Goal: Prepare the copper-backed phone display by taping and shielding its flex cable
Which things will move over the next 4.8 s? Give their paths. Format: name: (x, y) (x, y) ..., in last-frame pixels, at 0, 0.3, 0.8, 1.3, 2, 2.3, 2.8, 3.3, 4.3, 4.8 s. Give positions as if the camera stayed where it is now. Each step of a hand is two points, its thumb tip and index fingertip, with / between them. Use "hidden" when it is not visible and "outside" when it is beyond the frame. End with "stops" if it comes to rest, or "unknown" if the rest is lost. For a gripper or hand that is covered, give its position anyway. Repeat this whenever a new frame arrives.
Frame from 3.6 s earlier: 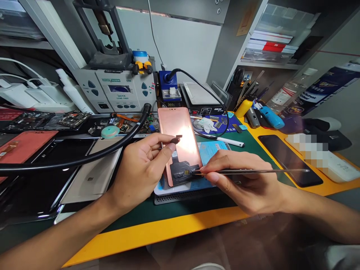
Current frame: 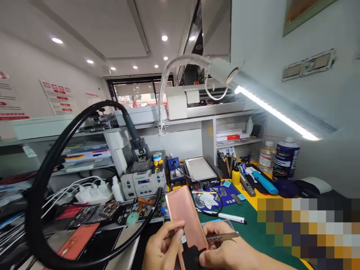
copper-backed phone display with flex cable: (187, 225) (184, 223) (179, 224) (186, 229) (180, 222) (181, 228) (196, 253) (201, 258) stops
long metal tweezers: (220, 237) (217, 236) (224, 226) (227, 233) (230, 238) (226, 230) (230, 214) (224, 210) (219, 211) (213, 215)
left hand: (185, 228)/(188, 227) (179, 229)/(181, 224) (173, 229)/(173, 223) (182, 239)/(182, 232) (174, 224)/(174, 215) (176, 229)/(177, 219) (190, 244)/(189, 228) (190, 239)/(193, 229) unknown
right hand: (198, 265)/(201, 247) (198, 262)/(201, 249) (200, 222)/(204, 227) (200, 230)/(203, 238) (202, 232)/(207, 237) (201, 224)/(204, 228) (207, 209)/(209, 212) (207, 205)/(201, 210) (213, 204)/(208, 210) (211, 209)/(206, 215)

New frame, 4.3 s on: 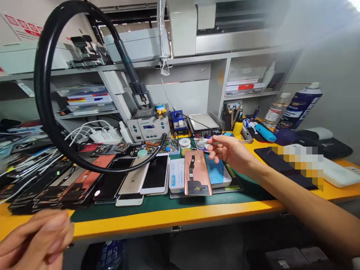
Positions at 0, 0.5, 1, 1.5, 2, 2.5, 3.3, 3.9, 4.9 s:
copper-backed phone display with flex cable: (197, 173) (197, 173) (197, 173) (197, 173) (197, 173) (197, 173) (195, 169) (203, 141) (173, 138)
long metal tweezers: (218, 143) (212, 146) (212, 147) (209, 150) (225, 147) (224, 149) (217, 147) (232, 141) (226, 155)
right hand: (213, 138)/(208, 142) (211, 143)/(205, 146) (211, 142)/(205, 147) (207, 144)/(202, 149) (207, 145)/(207, 149) (208, 146)/(207, 146) (204, 148)/(201, 145) (209, 142)/(212, 148) (206, 146)/(208, 151)

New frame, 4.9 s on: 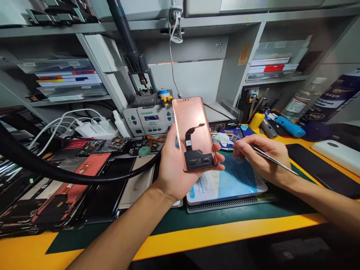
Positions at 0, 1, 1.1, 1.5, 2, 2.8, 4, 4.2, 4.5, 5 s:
copper-backed phone display with flex cable: (194, 133) (193, 142) (193, 142) (195, 144) (197, 145) (198, 146) (201, 150) (201, 150) (187, 140) (179, 134)
long metal tweezers: (269, 158) (271, 191) (266, 205) (229, 213) (230, 215) (229, 212) (236, 214) (243, 216) (273, 127) (277, 113)
left hand: (178, 125)/(214, 134) (179, 133)/(209, 137) (178, 132)/(208, 136) (180, 134)/(213, 139) (182, 136)/(216, 139) (182, 137)/(215, 143) (185, 138)/(224, 148) (185, 138)/(222, 147) (175, 131)/(201, 131) (169, 127)/(192, 126)
right hand: (236, 144)/(236, 151) (245, 185)/(245, 176) (244, 193)/(240, 191) (218, 209)/(208, 210) (221, 211)/(211, 208) (218, 199)/(208, 203) (226, 212)/(217, 212) (234, 209)/(223, 212) (250, 125)/(251, 118) (255, 115)/(254, 122)

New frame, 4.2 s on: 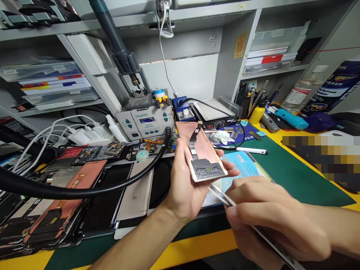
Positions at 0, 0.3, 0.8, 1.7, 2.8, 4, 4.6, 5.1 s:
copper-backed phone display with flex cable: (200, 151) (184, 142) (175, 136) (166, 131) (165, 130) (172, 131) (172, 134) (172, 135)
long metal tweezers: (252, 227) (277, 122) (278, 106) (248, 141) hidden hidden hidden hidden
small metal razor blade: hidden hidden hidden hidden hidden (242, 126) (266, 93) (188, 189)
left hand: (182, 140)/(222, 148) (170, 133)/(199, 132) (164, 129)/(189, 127) (153, 126)/(179, 124) (152, 124)/(181, 121) (159, 125)/(187, 123) (158, 125)/(189, 128) (156, 127)/(192, 131)
right hand: (240, 216)/(229, 225) (252, 121)/(252, 114) (255, 109)/(254, 117) (251, 138)/(246, 138) (245, 128)/(245, 125) (236, 129)/(238, 125) (265, 98)/(264, 98) (199, 197)/(192, 198)

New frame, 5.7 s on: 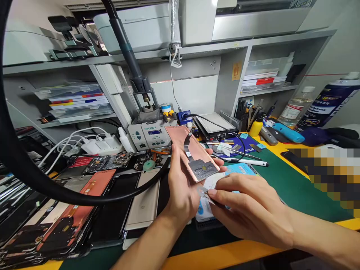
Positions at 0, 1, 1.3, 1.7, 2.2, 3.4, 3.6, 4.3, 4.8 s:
copper-backed phone display with flex cable: (191, 152) (193, 153) (194, 153) (194, 153) (194, 153) (183, 147) (185, 147) (190, 148) (191, 148)
small metal razor blade: (204, 193) (202, 190) (201, 191) (202, 191) (202, 190) (210, 182) (211, 182) (221, 168) (222, 167)
left hand: (177, 144)/(210, 148) (180, 144)/(212, 148) (182, 144)/(211, 146) (180, 144)/(210, 146) (180, 144)/(210, 147) (180, 143)/(191, 141) (180, 142)/(195, 143) (186, 142)/(203, 147) (187, 142)/(204, 150)
right hand: (213, 201)/(212, 200) (212, 198)/(209, 197) (213, 199)/(210, 199) (213, 199)/(210, 197) (213, 197)/(210, 195) (219, 191)/(218, 190) (221, 190)/(221, 191) (224, 174)/(228, 177) (227, 174)/(229, 177)

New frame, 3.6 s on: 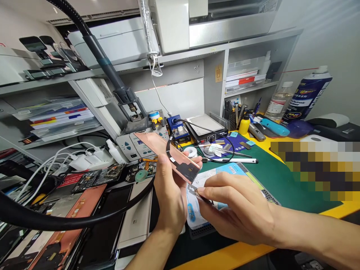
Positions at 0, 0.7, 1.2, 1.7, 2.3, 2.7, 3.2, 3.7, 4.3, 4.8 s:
small metal razor blade: (193, 191) (202, 175) (203, 174) (205, 172) (196, 174) (189, 192) stops
left hand: (162, 153)/(181, 150) (168, 151)/(186, 155) (169, 152)/(187, 157) (168, 152)/(184, 157) (149, 154)/(173, 141) (145, 153)/(178, 150) (148, 152)/(180, 150) (150, 152)/(180, 141) (150, 153)/(182, 148) (149, 152)/(182, 148)
right hand: (204, 197)/(202, 200) (207, 180)/(207, 185) (209, 180)/(208, 184) (210, 178)/(212, 178) (203, 179)/(206, 186) (205, 193)/(194, 195) (202, 195)/(193, 195) stops

